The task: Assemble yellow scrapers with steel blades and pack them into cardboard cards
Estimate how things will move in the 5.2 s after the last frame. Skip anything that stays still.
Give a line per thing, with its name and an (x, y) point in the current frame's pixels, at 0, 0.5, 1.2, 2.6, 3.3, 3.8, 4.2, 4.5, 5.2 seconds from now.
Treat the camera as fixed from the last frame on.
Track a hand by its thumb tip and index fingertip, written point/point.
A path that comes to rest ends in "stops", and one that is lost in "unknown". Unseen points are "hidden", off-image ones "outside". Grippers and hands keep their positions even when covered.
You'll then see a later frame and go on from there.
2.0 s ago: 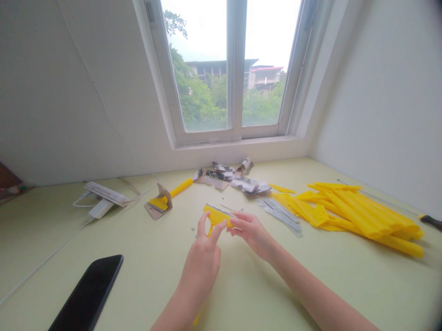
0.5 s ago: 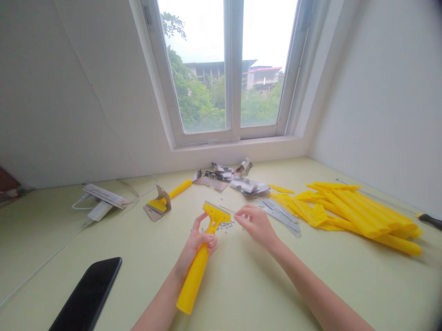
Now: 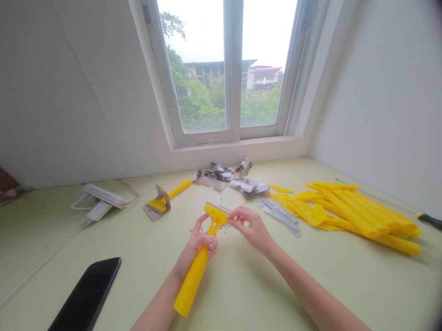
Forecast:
left hand: (214, 237)/(210, 214) (217, 241)/(214, 218) (214, 235)/(207, 213) (208, 230)/(201, 212) stops
right hand: (231, 219)/(229, 221) (233, 222)/(230, 225) (243, 212)/(242, 214) (249, 209)/(248, 209) (249, 209)/(248, 209) (248, 209)/(248, 208) (247, 208)/(248, 208) (247, 207)/(248, 212) (246, 208)/(248, 219)

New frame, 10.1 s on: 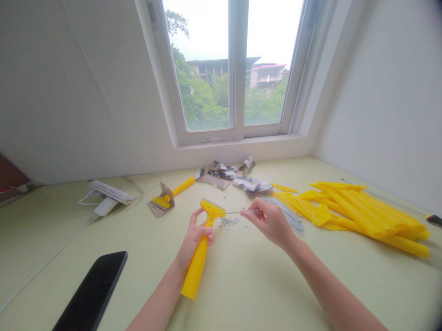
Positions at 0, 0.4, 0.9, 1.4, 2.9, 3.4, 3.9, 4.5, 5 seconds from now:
yellow scraper with steel blade: (203, 242) (203, 241) (203, 241) (204, 243) (213, 255) (214, 257) (214, 257) (212, 251) (208, 246)
left hand: (212, 228)/(205, 209) (213, 229)/(206, 209) (212, 227)/(204, 208) (214, 228)/(208, 209) (227, 242)/(225, 218) (228, 246)/(226, 219) (228, 245)/(226, 218) (223, 239)/(219, 214) (218, 232)/(212, 210)
right hand: (244, 212)/(253, 215) (246, 210)/(254, 214) (250, 204)/(253, 206) (251, 214)/(249, 217) (231, 216)/(228, 218) (230, 217)/(229, 218) (231, 217)/(232, 219) (237, 211)/(232, 211) (254, 212)/(255, 216)

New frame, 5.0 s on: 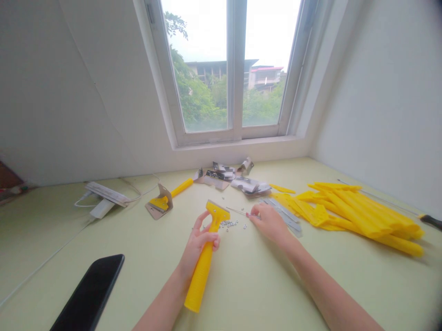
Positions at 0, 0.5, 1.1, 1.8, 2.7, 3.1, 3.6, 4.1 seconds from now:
right hand: (253, 213)/(253, 217) (252, 209)/(248, 209) (251, 210)/(246, 210) (250, 212)/(245, 212) (250, 212)/(249, 212) (249, 213)/(247, 213) stops

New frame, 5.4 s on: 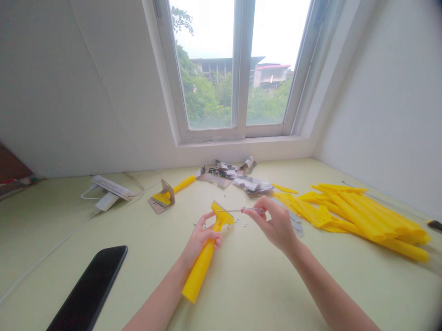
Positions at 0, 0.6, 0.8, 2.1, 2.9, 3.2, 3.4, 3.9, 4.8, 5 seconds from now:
right hand: (247, 211)/(257, 216) (249, 210)/(254, 214) (250, 208)/(256, 216) (248, 211)/(253, 216) (249, 209)/(255, 218) (248, 212)/(248, 213) (248, 208)/(252, 213) (247, 210)/(249, 212) (246, 212)/(252, 216) (247, 212)/(248, 208)

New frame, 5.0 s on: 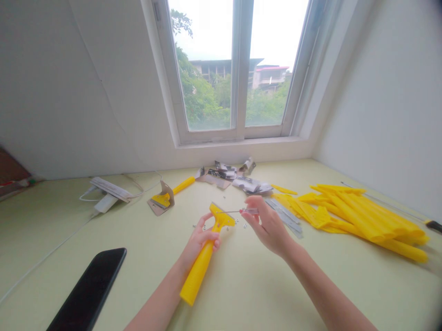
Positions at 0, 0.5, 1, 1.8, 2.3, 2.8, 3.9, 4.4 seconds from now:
small screwdriver with red collar: (242, 211) (239, 212) (241, 210) (239, 213) (240, 212) (240, 212) (257, 196) (245, 208)
right hand: (246, 213)/(247, 210) (245, 216)/(246, 215) (246, 214)/(245, 212) (245, 216)/(245, 214) (246, 216)/(243, 214) (245, 214)/(244, 213) (261, 195)/(257, 198) (247, 208)/(244, 208)

